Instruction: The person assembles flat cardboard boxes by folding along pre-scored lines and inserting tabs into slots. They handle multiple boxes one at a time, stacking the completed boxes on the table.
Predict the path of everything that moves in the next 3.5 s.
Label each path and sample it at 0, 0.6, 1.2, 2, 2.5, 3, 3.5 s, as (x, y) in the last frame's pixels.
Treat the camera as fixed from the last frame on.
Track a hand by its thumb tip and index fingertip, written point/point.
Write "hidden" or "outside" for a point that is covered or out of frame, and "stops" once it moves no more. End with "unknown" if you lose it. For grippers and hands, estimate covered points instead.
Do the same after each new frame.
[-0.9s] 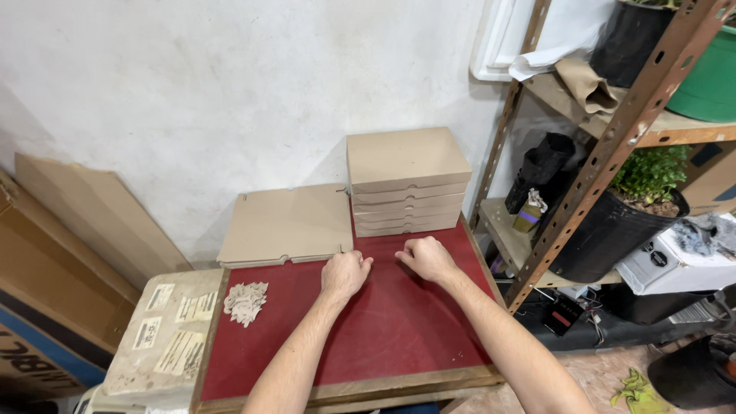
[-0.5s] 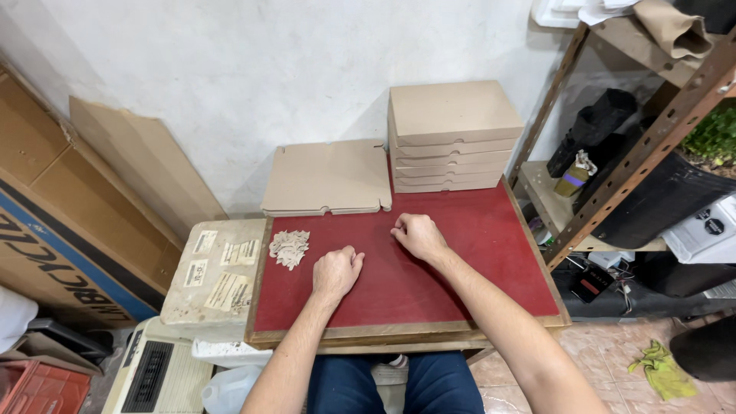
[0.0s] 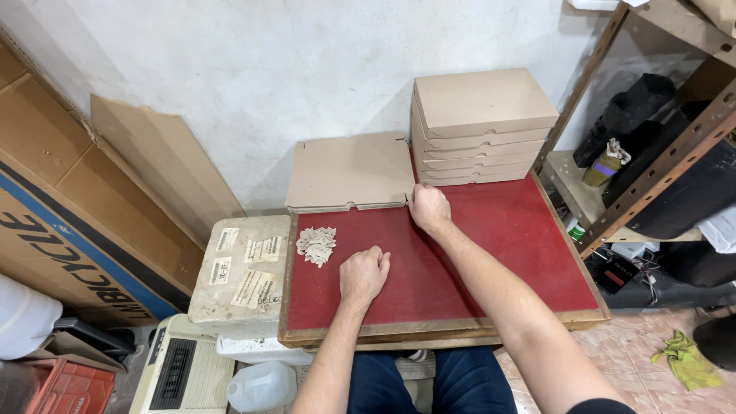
flat cardboard box blank: (351, 170) (352, 174) (350, 172) (341, 191) (341, 195) (302, 184) (302, 189)
flat cardboard box blank: hidden hidden hidden (350, 248) (350, 248) (360, 219) (375, 177)
left hand: (387, 256)/(376, 268) (388, 261)/(378, 272) (388, 261)/(378, 271) (326, 233)/(328, 227) (296, 233)/(292, 226) (259, 236)/(255, 231) (252, 241)/(253, 233)
right hand: (410, 203)/(417, 199) (414, 200)/(416, 200) (410, 185)/(410, 192) (413, 201)/(412, 196) (426, 211)/(424, 203) (389, 232)/(388, 221) (387, 196)/(385, 201)

